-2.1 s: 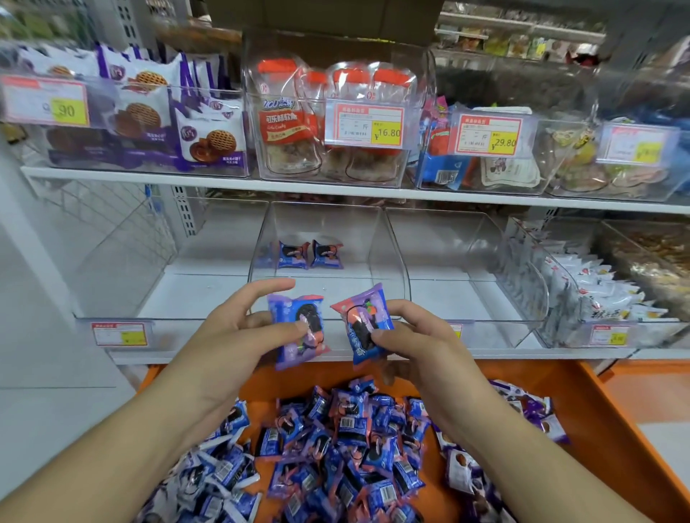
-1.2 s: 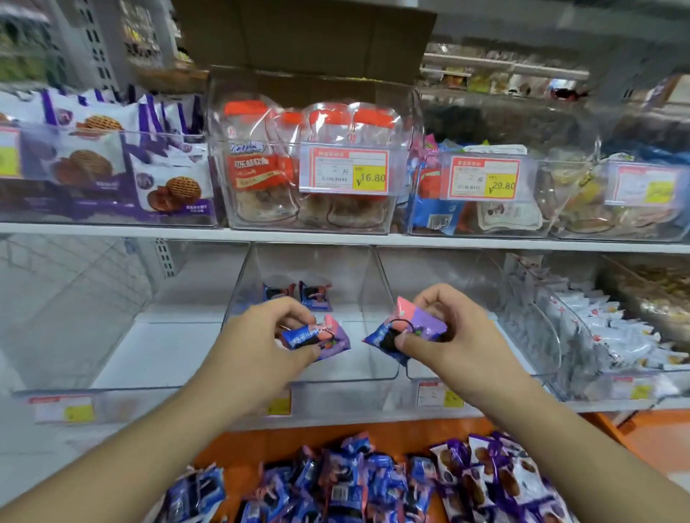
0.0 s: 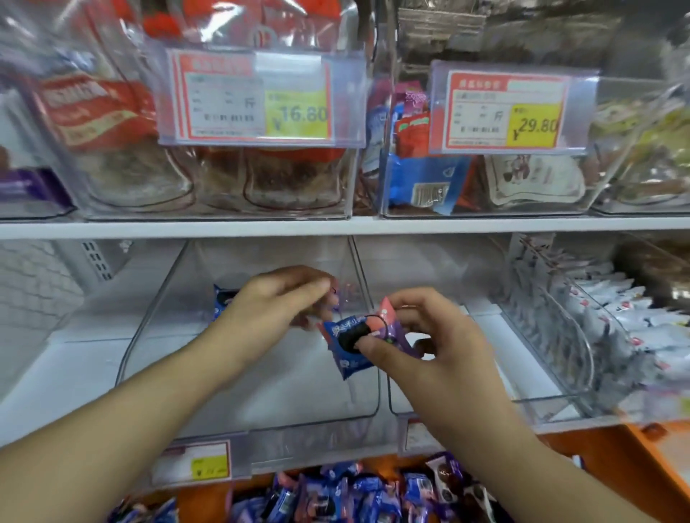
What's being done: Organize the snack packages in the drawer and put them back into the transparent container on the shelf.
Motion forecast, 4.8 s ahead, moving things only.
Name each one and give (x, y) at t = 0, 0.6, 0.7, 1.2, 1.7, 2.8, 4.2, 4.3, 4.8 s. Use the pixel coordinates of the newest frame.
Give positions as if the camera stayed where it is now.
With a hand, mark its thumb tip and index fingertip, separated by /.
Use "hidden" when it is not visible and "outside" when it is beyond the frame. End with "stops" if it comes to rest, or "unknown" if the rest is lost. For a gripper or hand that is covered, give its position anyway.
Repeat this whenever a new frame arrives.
blue-pink Oreo packet: (364, 340) (320, 310) (323, 306) (319, 300) (316, 307) stops
blue-pink Oreo packet: hidden hidden hidden hidden hidden hidden (267, 511) (255, 511) outside
blue-pink Oreo packet: hidden hidden hidden hidden hidden hidden (132, 516) (135, 520) (163, 488)
left hand: (323, 284)/(336, 286) (317, 326)/(312, 299) (321, 318)/(318, 293) (318, 315)/(313, 288) (311, 448)/(316, 403) outside outside/(143, 498) outside/(146, 503) outside/(156, 477)
right hand: (362, 345)/(381, 319) (365, 356)/(361, 301) (365, 357)/(361, 302) (366, 363)/(361, 307) (349, 411)/(344, 361) outside/(326, 513) (311, 483)/(306, 468) (310, 498)/(316, 475) outside/(257, 473)

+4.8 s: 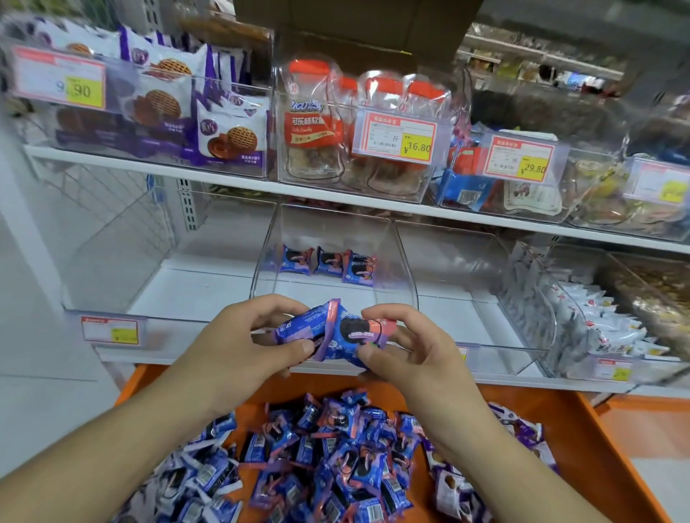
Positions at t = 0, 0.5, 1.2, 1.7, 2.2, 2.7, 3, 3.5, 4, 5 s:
blue-pink Oreo packet: (361, 336) (358, 300) (297, 261) stops
blue-pink Oreo packet: (309, 328) (285, 295) (247, 266) (292, 254) (321, 265) (325, 265) stops
left hand: (311, 343)/(311, 318) (289, 304)/(279, 283) (245, 272)/(240, 259) (285, 260)/(278, 242) (261, 292)/(257, 238) (260, 296)/(258, 244) (286, 318)/(296, 287) (292, 441)/(288, 410) (283, 453)/(277, 421) (304, 399)/(310, 330)
right hand: (364, 349)/(367, 320) (356, 312)/(366, 287) (302, 269)/(303, 260) (297, 266)/(307, 245) (336, 263)/(322, 263) (331, 272)/(328, 258) (328, 306)/(330, 274) (359, 466)/(373, 437) (370, 470)/(374, 448) (355, 364)/(349, 310)

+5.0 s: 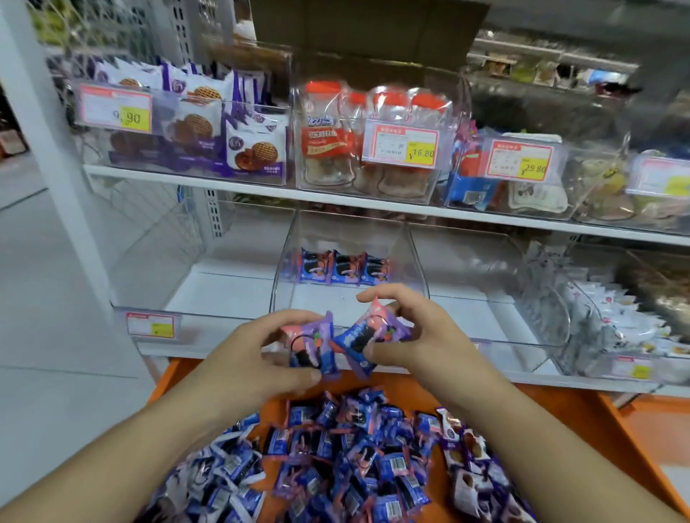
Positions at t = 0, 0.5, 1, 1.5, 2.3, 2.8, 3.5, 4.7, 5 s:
blue-pink Oreo packet: (310, 345) (304, 317) (370, 275) (378, 282) stops
blue-pink Oreo packet: (369, 334) (366, 319) (422, 275) (425, 272) (378, 279) (380, 291) stops
blue-pink Oreo packet: hidden hidden hidden hidden hidden hidden hidden (377, 377) (401, 338)
blue-pink Oreo packet: hidden hidden hidden hidden hidden hidden hidden (337, 379) (357, 344)
left hand: (322, 383)/(326, 321) (304, 320)/(294, 301) (368, 284)/(365, 268) (379, 286)/(377, 275) (374, 291)/(376, 270) (371, 294)/(376, 278) (354, 408)/(354, 402) (330, 390)/(344, 370) (345, 340)/(353, 323)
right hand: (368, 352)/(362, 302) (367, 331)/(368, 284) (427, 281)/(433, 266) (426, 278)/(434, 266) (419, 290)/(417, 258) (420, 292)/(418, 265) (380, 409)/(368, 387) (360, 394)/(380, 376) (377, 350)/(398, 332)

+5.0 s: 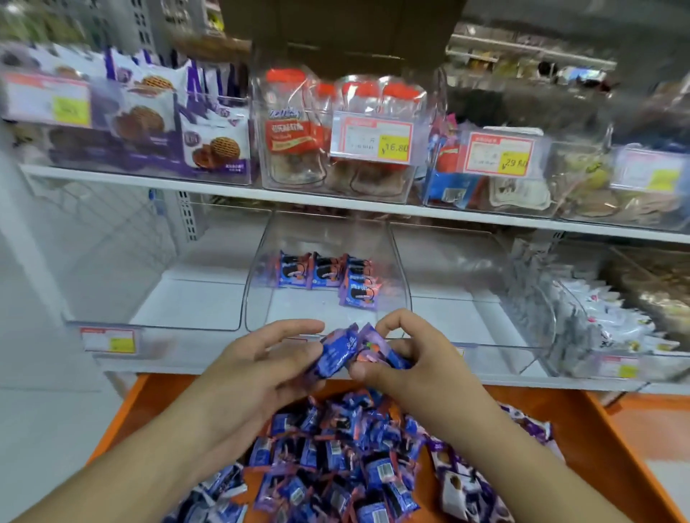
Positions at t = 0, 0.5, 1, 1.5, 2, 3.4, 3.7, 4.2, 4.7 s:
blue-pink Oreo packet: (377, 348) (374, 336) (363, 334) (322, 277) (328, 282) stops
blue-pink Oreo packet: (336, 352) (307, 335) (302, 337) (272, 310) (282, 307) (292, 280) stops
left hand: (315, 353)/(326, 334) (308, 345)/(301, 318) (314, 344)/(308, 322) (268, 302)/(261, 282) (264, 297)/(255, 280) (263, 313)/(271, 274) (299, 447)/(308, 415) (311, 473)/(315, 443) (294, 428)/(295, 424)
right hand: (350, 364)/(375, 342) (369, 334)/(379, 326) (374, 332)/(373, 294) (323, 283)/(328, 273) (338, 285)/(334, 274) (302, 282)/(301, 265) (343, 422)/(336, 410) (347, 453)/(337, 415) (347, 436)/(340, 401)

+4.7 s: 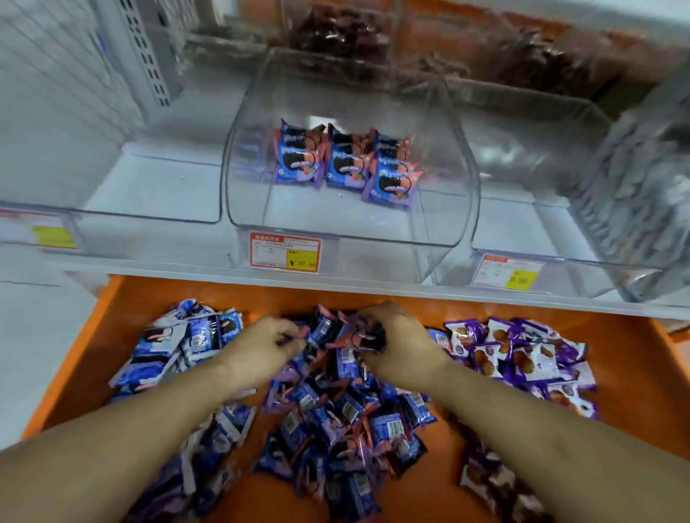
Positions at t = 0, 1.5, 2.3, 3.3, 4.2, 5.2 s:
blue-pink Oreo packet: (361, 336) (425, 224) (292, 170) hidden (295, 156) (295, 156)
blue-pink Oreo packet: (298, 341) (311, 201) (173, 128) (289, 172) (294, 175) (294, 175)
left hand: (304, 342)/(304, 337) (343, 246)/(341, 201) (187, 128)/(179, 117) (234, 188)/(209, 91) (291, 363)/(295, 328) (282, 337)/(286, 318)
right hand: (366, 353)/(358, 315) (407, 247)/(444, 223) (303, 178)/(302, 161) (291, 183)/(291, 161) (350, 376)/(339, 337) (332, 368)/(342, 327)

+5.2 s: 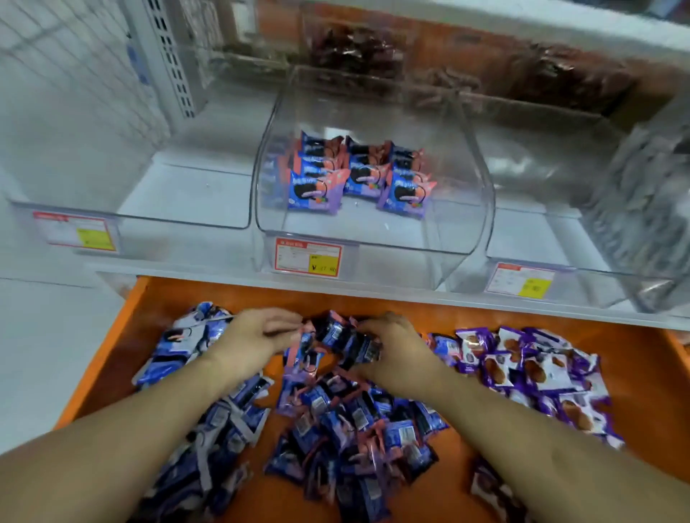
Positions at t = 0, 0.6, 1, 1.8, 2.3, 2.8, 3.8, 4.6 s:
blue-pink Oreo packet: (302, 343) (350, 277) (345, 244) (336, 238) (353, 211) (366, 184) hidden hidden
blue-pink Oreo packet: (361, 347) (413, 290) (440, 226) (401, 240) (461, 193) (457, 175) (378, 182) (360, 192)
left hand: (299, 339)/(303, 321) (370, 322)/(376, 268) (356, 243)/(371, 207) (351, 265)/(358, 213) (375, 208)/(371, 176) (377, 175)/(374, 159) (403, 170)/(409, 149) (380, 186)/(379, 161)
right hand: (347, 371)/(356, 332) (427, 348)/(448, 222) (443, 235)/(473, 177) (420, 270)/(423, 231) (496, 192)/(501, 178) (499, 164)/(507, 153) (459, 180)/(469, 123) (472, 210)/(481, 158)

